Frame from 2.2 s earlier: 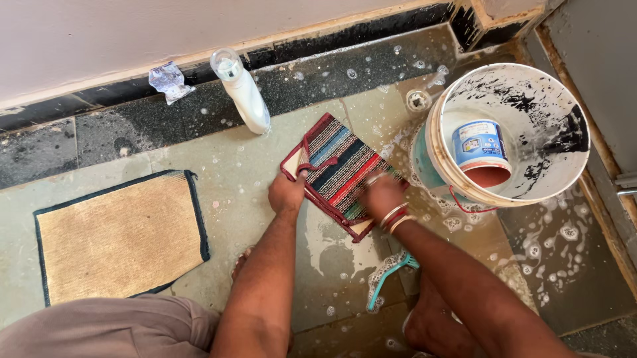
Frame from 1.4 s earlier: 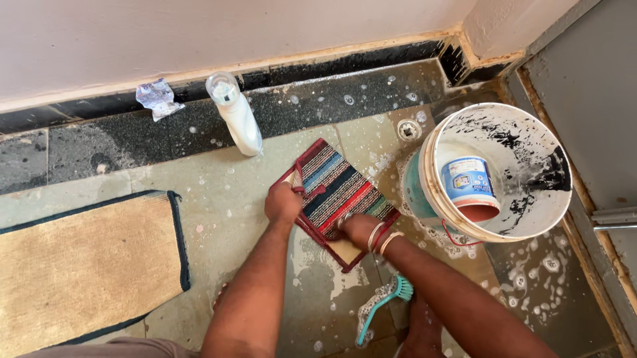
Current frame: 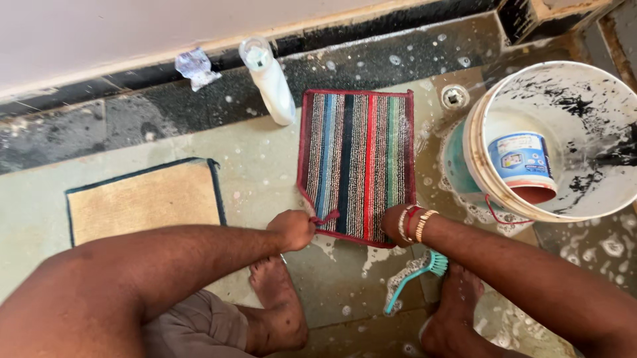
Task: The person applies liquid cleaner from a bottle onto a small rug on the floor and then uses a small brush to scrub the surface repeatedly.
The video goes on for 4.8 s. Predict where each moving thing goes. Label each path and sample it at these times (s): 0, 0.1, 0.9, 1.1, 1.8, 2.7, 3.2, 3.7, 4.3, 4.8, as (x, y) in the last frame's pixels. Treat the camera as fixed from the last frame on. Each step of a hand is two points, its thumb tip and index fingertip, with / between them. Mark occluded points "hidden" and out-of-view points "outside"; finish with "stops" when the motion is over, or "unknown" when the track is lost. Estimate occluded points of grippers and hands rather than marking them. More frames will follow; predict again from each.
striped rug with red border: (356, 166) (358, 168) (356, 178) (352, 177) (370, 189) stops
white liquid cleaner bottle: (273, 87) (273, 87) (273, 87) (273, 87) (273, 87) (370, 121) (402, 131) (423, 103) (387, 95) (409, 127)
clear plastic bottle cap: (255, 53) (255, 53) (255, 53) (255, 53) (255, 53) (331, 60) (412, 34) outside outside outside
left hand: (314, 226)/(306, 232) (316, 232)/(308, 244) (313, 228)/(321, 219) (318, 244)/(317, 238) (328, 187)/(322, 156) (342, 194)/(342, 181) (392, 124)/(375, 122) (440, 99)/(423, 82) (421, 94)/(400, 55) (447, 150)/(425, 99)
right hand: (404, 237)/(402, 234) (406, 242)/(404, 236) (342, 219)/(350, 168) (349, 207)/(346, 167) (346, 160)/(361, 145) (368, 122)/(381, 113) (392, 114)/(402, 118) (412, 112)/(415, 102) outside (503, 63)/(556, 14)

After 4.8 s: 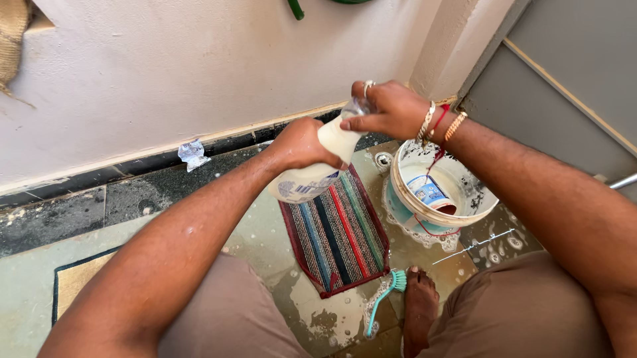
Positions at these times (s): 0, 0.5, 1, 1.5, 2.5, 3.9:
white liquid cleaner bottle: (318, 159) (303, 183) (290, 183) (251, 159) (293, 131) (312, 197)
clear plastic bottle cap: (357, 109) (341, 144) (366, 127) (382, 139) (406, 133) (414, 128)
left hand: (342, 169)/(330, 149) (321, 199)/(313, 177) (311, 201)/(299, 178) (273, 183)/(268, 159) (315, 151)/(310, 127) (325, 224)/(329, 198)
right hand: (344, 126)/(364, 107) (348, 174)/(329, 102) (374, 148)/(370, 111) (389, 156)/(383, 121) (410, 150)/(409, 116) (419, 144)/(415, 111)

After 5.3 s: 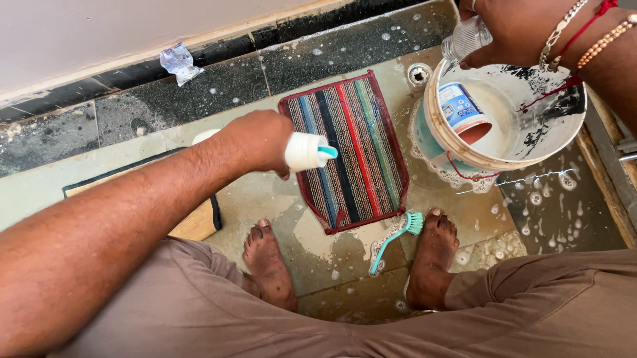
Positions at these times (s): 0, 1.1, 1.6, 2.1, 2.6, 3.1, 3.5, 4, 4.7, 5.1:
white liquid cleaner bottle: (269, 149) (338, 46) (335, 49) (330, 78) (334, 93) (328, 100) (322, 104) (293, 96) (186, 81) (149, 81)
clear plastic bottle cap: (466, 40) (483, 24) outside outside (384, 32) (379, 36) (369, 34) (322, 36) (156, 42) (103, 53)
left hand: (281, 182)/(282, 151) (350, 82)/(346, 45) (356, 70)/(344, 43) (350, 98)/(340, 70) (361, 113)/(351, 84) (361, 115)/(348, 87) (358, 116)/(338, 89) (319, 101)/(311, 83) (196, 77)/(184, 82) (161, 81)/(151, 92)
right hand: (464, 68)/(469, 18) (479, 55)/(485, 2) outside (421, 18)/outside (379, 24)/(424, 30) (371, 18)/(404, 26) (369, 67)/(356, 19) (371, 83)/(378, 58) (434, 154)/(428, 131) (402, 152)/(400, 134)

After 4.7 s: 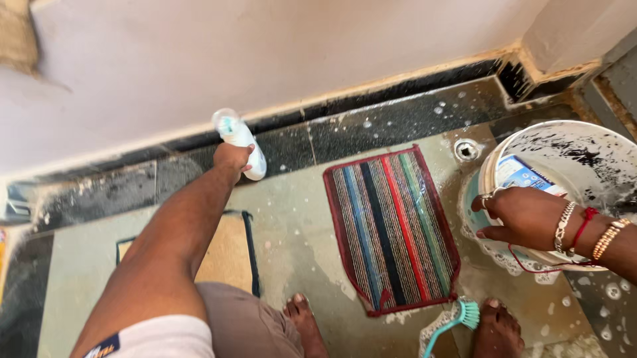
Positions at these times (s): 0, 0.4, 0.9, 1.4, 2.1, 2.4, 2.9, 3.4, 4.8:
white liquid cleaner bottle: (244, 149) (213, 147) (243, 149) stops
clear plastic bottle cap: (226, 122) (182, 129) (221, 128) stops
turquoise scrub brush: (449, 327) (449, 327) (449, 327) (449, 327) (449, 327) (449, 327) (449, 327) (447, 314) (351, 185)
left hand: (253, 144)/(242, 147) (222, 146)/(212, 154) (302, 214)/(290, 198) (324, 249)/(326, 233) (340, 236)/(339, 222) (338, 235)/(338, 222) (336, 239)/(339, 223) (333, 237)/(335, 224) (361, 225)/(334, 178)
right hand: (484, 237)/(476, 210) (448, 229)/(445, 208) (476, 216)/(477, 214) (475, 196)/(474, 201) (430, 126)/(437, 139) (436, 98)/(433, 110) (437, 95)/(432, 107) (430, 321)/(427, 306) (360, 190)/(361, 196)

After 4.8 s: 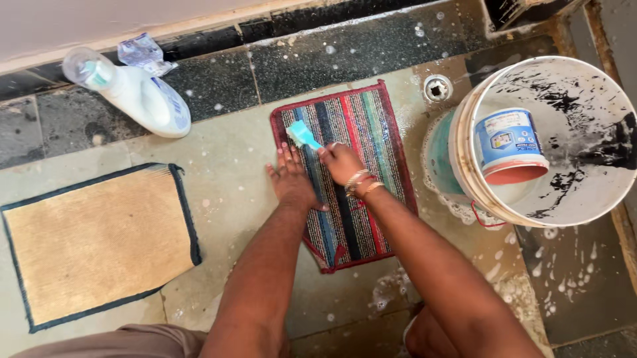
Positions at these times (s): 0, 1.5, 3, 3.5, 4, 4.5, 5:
turquoise scrub brush: (309, 139) (288, 132) (374, 114) (385, 99) (347, 112) (284, 136) (287, 146)
right hand: (322, 155)/(322, 161) (288, 154)/(291, 158) (370, 132)/(371, 138) (387, 116)/(385, 125) (354, 130)/(357, 130) (300, 160)/(303, 161) (301, 165)/(304, 169)

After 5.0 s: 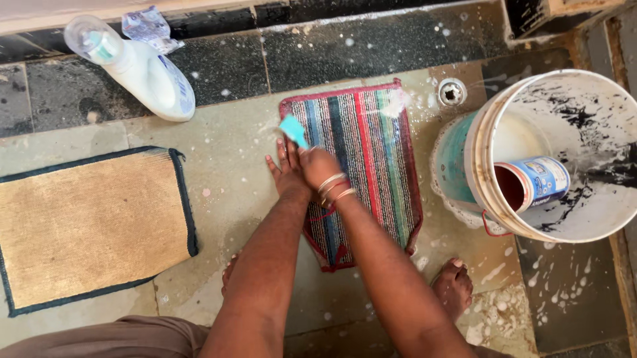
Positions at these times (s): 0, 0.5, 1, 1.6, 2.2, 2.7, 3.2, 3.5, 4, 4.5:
turquoise scrub brush: (297, 134) (302, 144) (340, 139) (299, 153) (300, 162) (307, 167) (336, 164) (404, 138) (390, 132) (381, 131)
left hand: (325, 204)/(299, 138) (330, 201)/(302, 141) (324, 230)/(299, 160) (325, 229)/(298, 163) (324, 231)/(298, 162) (324, 230)/(299, 164) (324, 231)/(296, 165) (324, 232)/(295, 162) (326, 228)/(294, 162) (329, 230)/(283, 172)
right hand: (308, 155)/(310, 159) (313, 161)/(316, 165) (331, 158)/(334, 163) (302, 175)/(306, 179) (315, 181)/(317, 185) (323, 184)/(327, 188) (342, 190)/(344, 191) (408, 151)/(405, 164) (387, 152)/(385, 160) (371, 157)/(371, 158)

